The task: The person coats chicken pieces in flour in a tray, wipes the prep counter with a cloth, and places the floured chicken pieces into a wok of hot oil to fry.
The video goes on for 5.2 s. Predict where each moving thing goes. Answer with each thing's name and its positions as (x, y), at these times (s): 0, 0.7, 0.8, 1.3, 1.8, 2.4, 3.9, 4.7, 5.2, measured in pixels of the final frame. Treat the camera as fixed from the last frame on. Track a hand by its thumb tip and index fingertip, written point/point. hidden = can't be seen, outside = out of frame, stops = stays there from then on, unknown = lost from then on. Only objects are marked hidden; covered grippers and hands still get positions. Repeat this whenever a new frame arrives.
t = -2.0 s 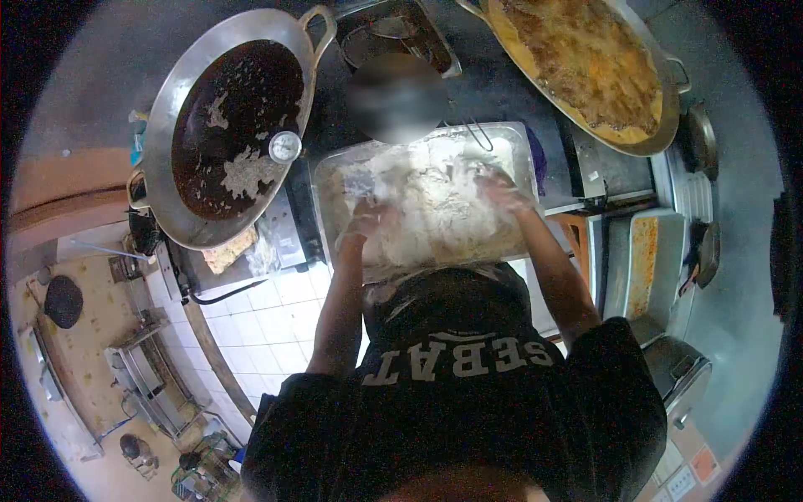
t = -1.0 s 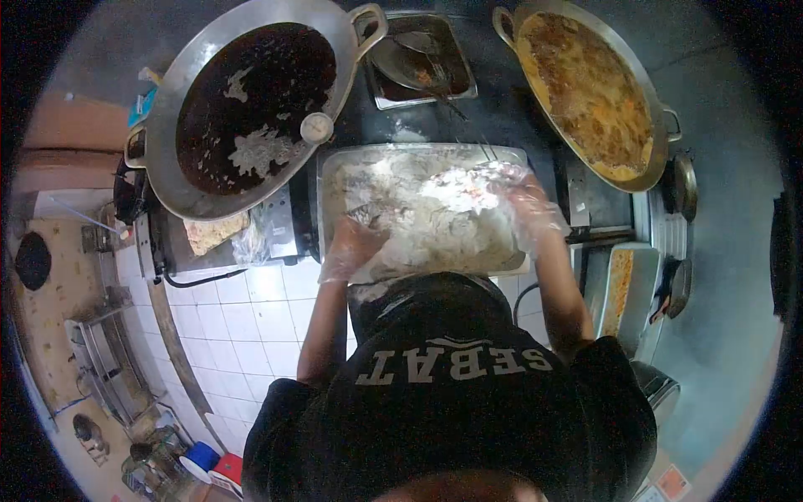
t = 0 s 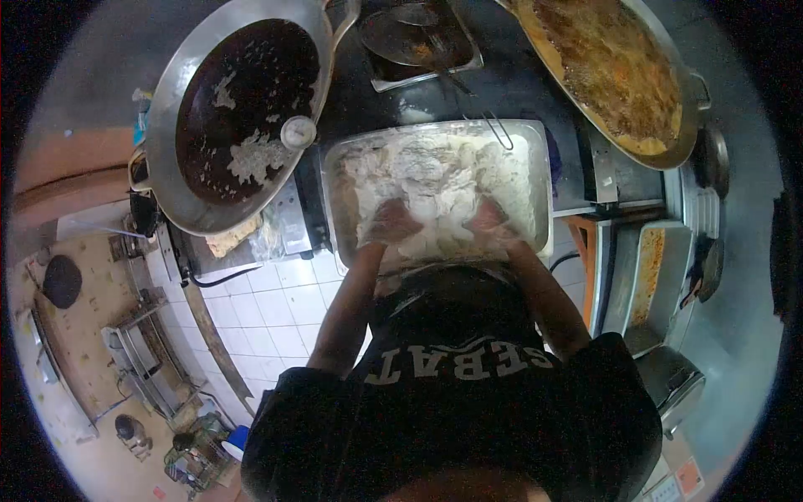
left hand: (420, 219)/(403, 202) (393, 183)/(397, 173) (405, 181)/(413, 172) (421, 198)/(418, 176) (411, 179)/(413, 166) (372, 210)/(366, 202) (429, 217)/(423, 205) (379, 220)/(379, 207) (416, 227)/(417, 204)
right hand: (462, 220)/(467, 207) (482, 172)/(471, 156) (457, 174)/(451, 166) (483, 173)/(479, 165) (443, 175)/(434, 171) (501, 204)/(502, 200) (458, 180)/(464, 178) (504, 229)/(495, 221) (430, 235)/(432, 218)

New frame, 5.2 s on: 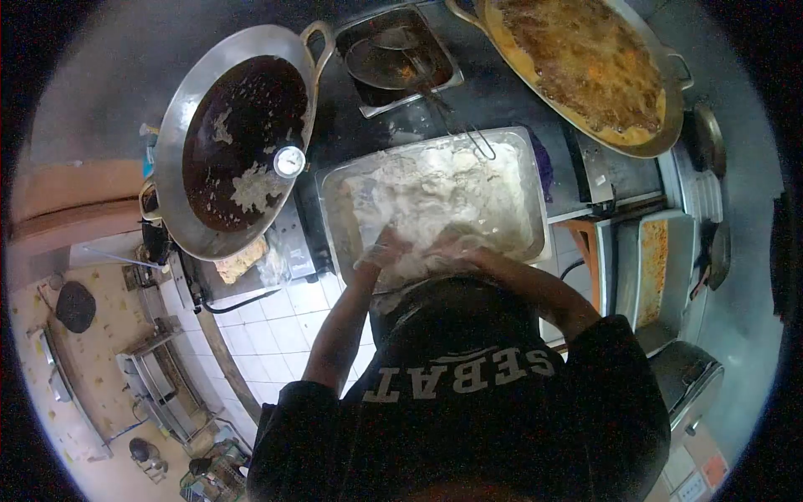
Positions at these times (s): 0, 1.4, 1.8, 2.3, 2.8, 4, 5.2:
floured chicken piece: hidden (478, 216) (194, 253) (216, 175) (186, 200) hidden hidden
floured chicken piece: hidden (368, 220) (373, 246) (384, 280) (190, 266) hidden hidden
left hand: (413, 245)/(412, 222) (381, 233)/(372, 226) (387, 252)/(371, 248) (375, 293)/(371, 276) (194, 276)/(173, 268) (379, 225)/(379, 215) (411, 193)/(412, 193)
right hand: (427, 251)/(429, 235) (493, 208)/(499, 206) (366, 117)/(393, 80) (248, 127)/(262, 101) (265, 92)/(265, 86) (490, 226)/(480, 212) (461, 184)/(462, 181)

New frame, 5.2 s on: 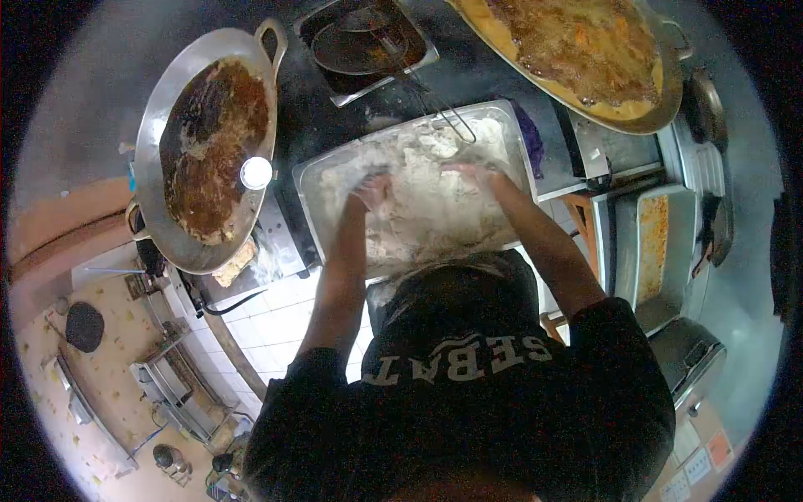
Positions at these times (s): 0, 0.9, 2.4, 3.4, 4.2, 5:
left hand: (393, 180)/(395, 179) (370, 236)/(370, 226) (406, 219)/(404, 201) (392, 176)/(393, 173) (362, 232)/(363, 217) (381, 234)/(374, 206)
right hand: (446, 166)/(447, 161) (472, 235)/(467, 226) (430, 192)/(434, 188) (443, 159)/(439, 154) (486, 191)/(484, 196) (464, 201)/(455, 180)

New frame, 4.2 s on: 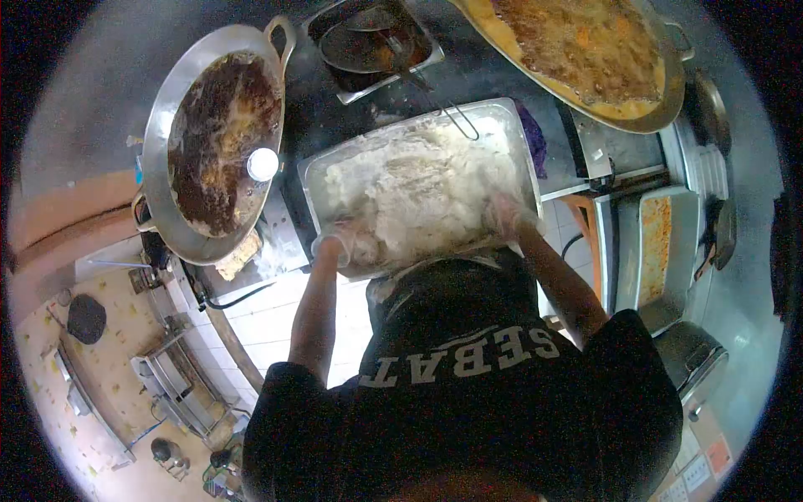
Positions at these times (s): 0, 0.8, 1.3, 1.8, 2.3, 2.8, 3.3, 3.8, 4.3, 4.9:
floured chicken piece: hidden hidden hidden (430, 187) (255, 175) (219, 207) hidden hidden hidden hidden
floured chicken piece: hidden hidden hidden (368, 206) (381, 222) (387, 249) (201, 284) (200, 208) hidden hidden
left hand: (366, 228)/(367, 213) (384, 229)/(377, 201) (378, 163)/(375, 151) (366, 214)/(364, 213) (382, 232)/(382, 229) (383, 260)/(382, 258) (194, 287)/(178, 275) (177, 217)/(166, 220) (161, 224)/(164, 216) (400, 217)/(401, 205)
right hand: (489, 189)/(487, 195) (467, 198)/(458, 177) (419, 179)/(411, 171) (429, 181)/(429, 170) (246, 147)/(235, 122) (208, 190)/(202, 182) (207, 153)/(204, 145) (419, 217)/(412, 209) (476, 201)/(480, 183) (453, 208)/(446, 195)

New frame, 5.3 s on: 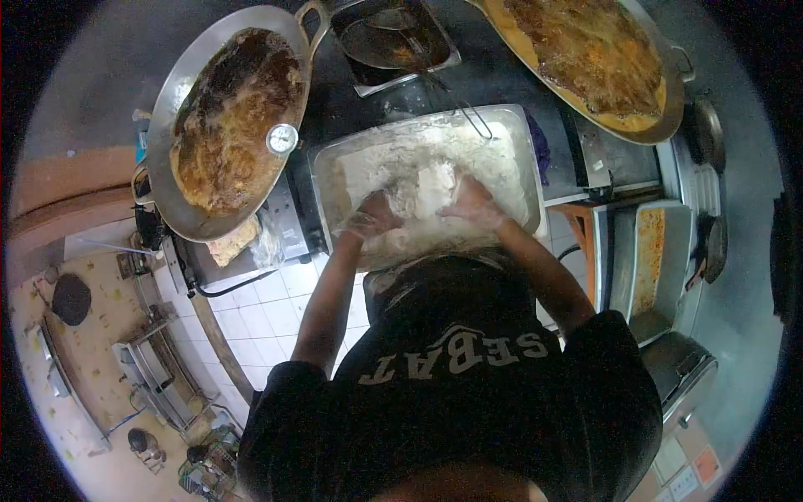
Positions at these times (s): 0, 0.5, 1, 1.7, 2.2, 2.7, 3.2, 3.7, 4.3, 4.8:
floured chicken piece: hidden hidden hidden hidden hidden (468, 159) (468, 175) (282, 81) (276, 81) hidden
floured chicken piece: hidden hidden hidden hidden hidden hidden (427, 162) (418, 173) (402, 237) (181, 204)
left hand: (409, 219)/(394, 190) (404, 170)/(405, 159) (402, 182)/(404, 171) (421, 228)/(411, 212) (413, 201)/(413, 180) (434, 165)/(422, 158) (415, 166)/(406, 160) (422, 189)/(415, 182) (401, 243)/(405, 228) (179, 210)/(165, 203)
right hand: (438, 211)/(449, 165) (438, 159)/(441, 140) (461, 183)/(446, 167) (451, 233)/(444, 218) (488, 168)/(479, 154) (460, 152)/(470, 148) (490, 183)/(487, 160) (288, 49)/(284, 28) (264, 57)/(269, 37) (341, 118)/(363, 124)

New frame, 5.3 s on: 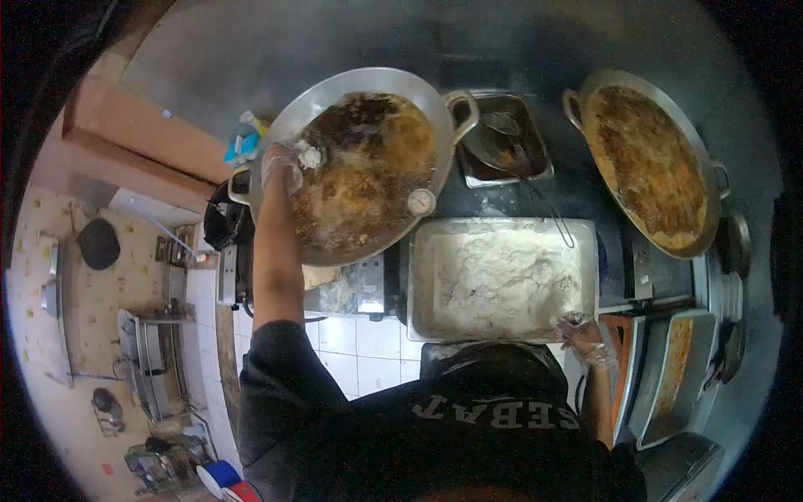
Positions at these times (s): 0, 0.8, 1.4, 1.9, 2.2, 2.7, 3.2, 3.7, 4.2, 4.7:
floured chicken piece: hidden (548, 271) (556, 281) (455, 138) (419, 155) hidden hidden hidden hidden hidden
floured chicken piece: hidden hidden (522, 294) (518, 307) (499, 318) (352, 180) (351, 125) hidden hidden hidden
floured chicken piece: hidden hidden hidden hidden hidden hidden hidden hidden (567, 298) (590, 290)
left hand: (293, 152)/(284, 151) (499, 291)/(491, 282) (524, 310)/(517, 302) (529, 323)/(529, 301) (499, 332)/(507, 310) (347, 184)/(330, 170) (337, 113)/(325, 112) (435, 185)/(436, 169) (543, 303)/(539, 293) (532, 297)/(540, 287)
right hand: (562, 322)/(560, 320) (549, 278)/(541, 264) (571, 284)/(575, 277) (470, 127)/(471, 113) (424, 139)/(423, 129) (495, 206)/(490, 198) (566, 338)/(566, 336) (569, 302)/(575, 291) (571, 299)/(575, 300) (600, 287)/(600, 283)

